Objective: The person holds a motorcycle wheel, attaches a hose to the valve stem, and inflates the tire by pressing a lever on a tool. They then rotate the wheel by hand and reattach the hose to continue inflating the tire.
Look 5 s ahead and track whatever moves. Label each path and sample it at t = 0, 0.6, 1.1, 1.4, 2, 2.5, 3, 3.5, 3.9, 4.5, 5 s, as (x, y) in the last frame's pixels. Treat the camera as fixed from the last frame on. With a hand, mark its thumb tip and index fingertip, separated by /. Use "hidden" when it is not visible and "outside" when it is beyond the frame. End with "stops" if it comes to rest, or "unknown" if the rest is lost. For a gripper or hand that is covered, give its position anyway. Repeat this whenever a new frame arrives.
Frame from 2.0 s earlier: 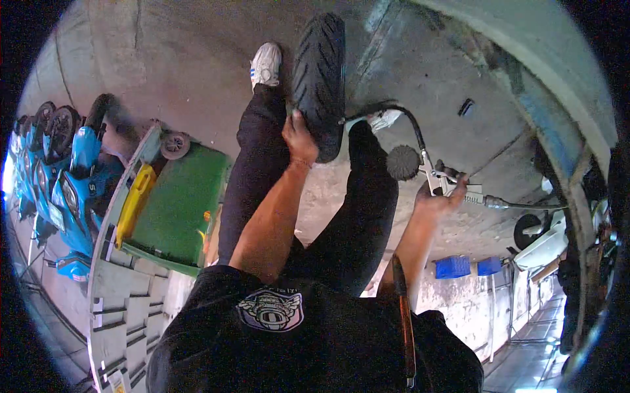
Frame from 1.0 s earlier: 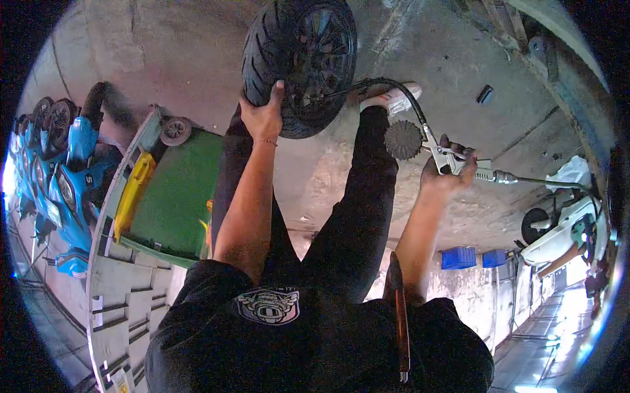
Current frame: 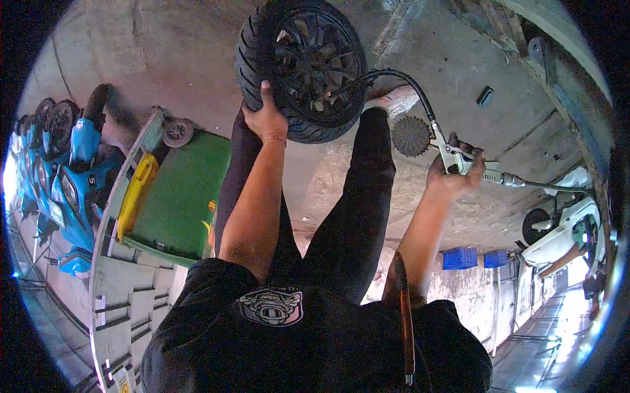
black motorcycle wheel with tire: (302, 67) (302, 65) (302, 65) (304, 65) (318, 59) (330, 54) (328, 59) (321, 49) (324, 40) (320, 45) (341, 54)
tire inflator gun with gauge and hose: (442, 145) (444, 144) (445, 142) (445, 141) (455, 137) (464, 141) (467, 129) (454, 131) (454, 128) (453, 130) (473, 117)
left hand: (268, 80)/(250, 93) (268, 79)/(250, 90) (271, 81)/(253, 90) (274, 81)/(255, 91) (318, 71)/(280, 71) (338, 46)/(303, 44) outside (314, 50)/(264, 34) (325, 37)/(279, 10) (311, 37)/(250, 17) (360, 36)/outside
right hand: (485, 155)/(476, 146) (484, 149)/(477, 142) (486, 147)/(478, 139) (484, 146)/(479, 137) (498, 145)/(491, 134) (502, 152)/(495, 146) (500, 147)/(495, 142) (490, 147)/(484, 142) (491, 148)/(486, 139) (494, 145)/(488, 139) (510, 140)/(504, 130)

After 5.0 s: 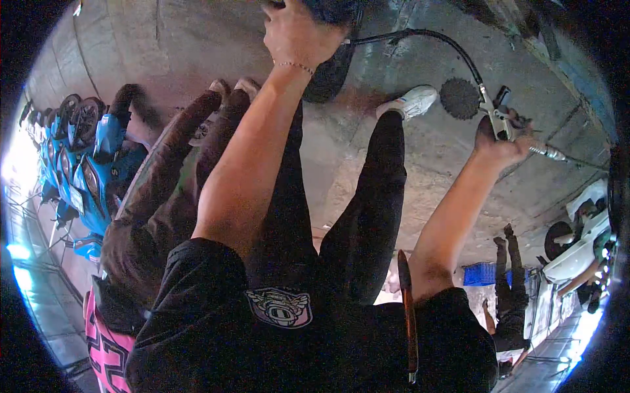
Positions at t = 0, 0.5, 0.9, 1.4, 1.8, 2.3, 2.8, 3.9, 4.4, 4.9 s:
black motorcycle wheel with tire: (330, 34) (379, 20) (351, 20) (356, 19) (381, 17) (391, 32) (371, 32) (319, 15) (333, 19) (320, 46)
tire inflator gun with gauge and hose: (488, 106) (507, 66) (482, 78) (480, 82) (477, 59) (435, 41) stops
left hand: (346, 14)/outside outside outside (370, 25)/outside (394, 24)/outside (424, 59)/(355, 11) (344, 33)/(355, 16) (278, 64)/(296, 59) (288, 73)/(302, 63) (266, 98)/(280, 89)
right hand: (529, 124)/(521, 114) (547, 81)/(539, 73) (523, 94)/(516, 85) (506, 89)/(502, 82) (496, 67)/(494, 63) (385, 88)/(376, 95) (395, 70)/(397, 69) (329, 60)/(342, 52) (338, 71)/(345, 60) (430, 69)/(436, 74)

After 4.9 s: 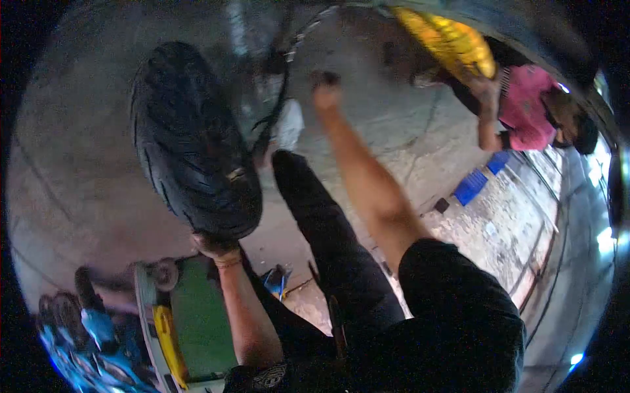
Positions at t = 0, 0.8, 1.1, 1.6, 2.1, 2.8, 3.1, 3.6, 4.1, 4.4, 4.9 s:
black motorcycle wheel with tire: (197, 140) (174, 166) (170, 171) (173, 159) (175, 149) (197, 151) (219, 140) (207, 155) (190, 168) (175, 183) (170, 177)
tire inflator gun with gauge and hose: (290, 57) (319, 88) (305, 88) (338, 109) (352, 136) (320, 75) (281, 52) (255, 72) (259, 88) (253, 88) (281, 61)
left hand: (188, 228)/(193, 207) (173, 250)/(161, 230) (157, 263)/(150, 224) unknown
right hand: (310, 78)/(318, 78) (317, 60)/(325, 59) (305, 56)/(309, 55) (337, 67)/(341, 75) (353, 95)/(359, 108) (316, 55)/(321, 51) (280, 121)/(280, 100) (258, 179)/(237, 169) (249, 175)/(236, 169) (251, 174)/(235, 168) (258, 101)/(259, 78)

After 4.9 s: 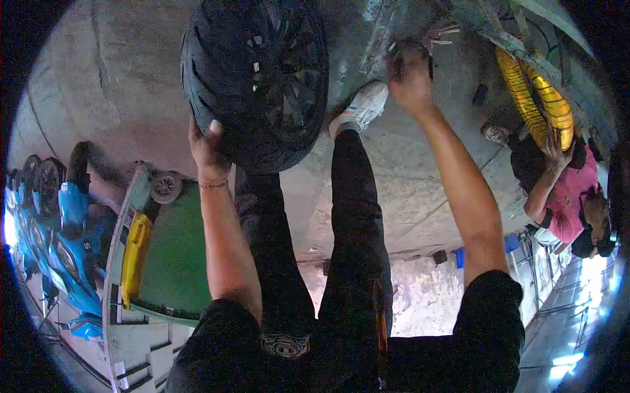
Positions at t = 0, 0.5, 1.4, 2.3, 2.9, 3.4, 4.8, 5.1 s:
black motorcycle wheel with tire: (258, 77) (237, 74) (160, 60) (163, 56) (168, 59) (219, 0) (211, 47) (213, 46)
tire inflator gun with gauge and hose: (429, 41) (415, 51) outside stops
left hand: (208, 115)/(211, 97) (191, 100)/(171, 97) (172, 93)/(194, 19) (154, 87)/(134, 30) (159, 113)/(161, 48) (162, 42)/outside (171, 51)/outside (154, 59)/(121, 5)
right hand: (385, 60)/(395, 43) (314, 30)/(339, 18) (252, 80)/outside (238, 73)/outside (221, 100)/(189, 38) (328, 29)/outside (244, 12)/outside (304, 64)/(361, 9)

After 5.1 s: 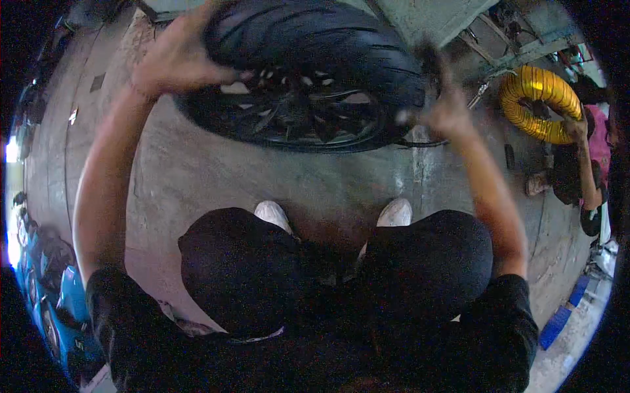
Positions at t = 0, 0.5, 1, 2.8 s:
black motorcycle wheel with tire: (303, 79) (294, 56) (233, 53) (291, 47)
left hand: (233, 76)/outside (203, 53)/outside (199, 61)/outside (275, 21)/outside
right hand: (396, 115)/(428, 39) (322, 33)/outside (278, 17)/outside (316, 10)/outside

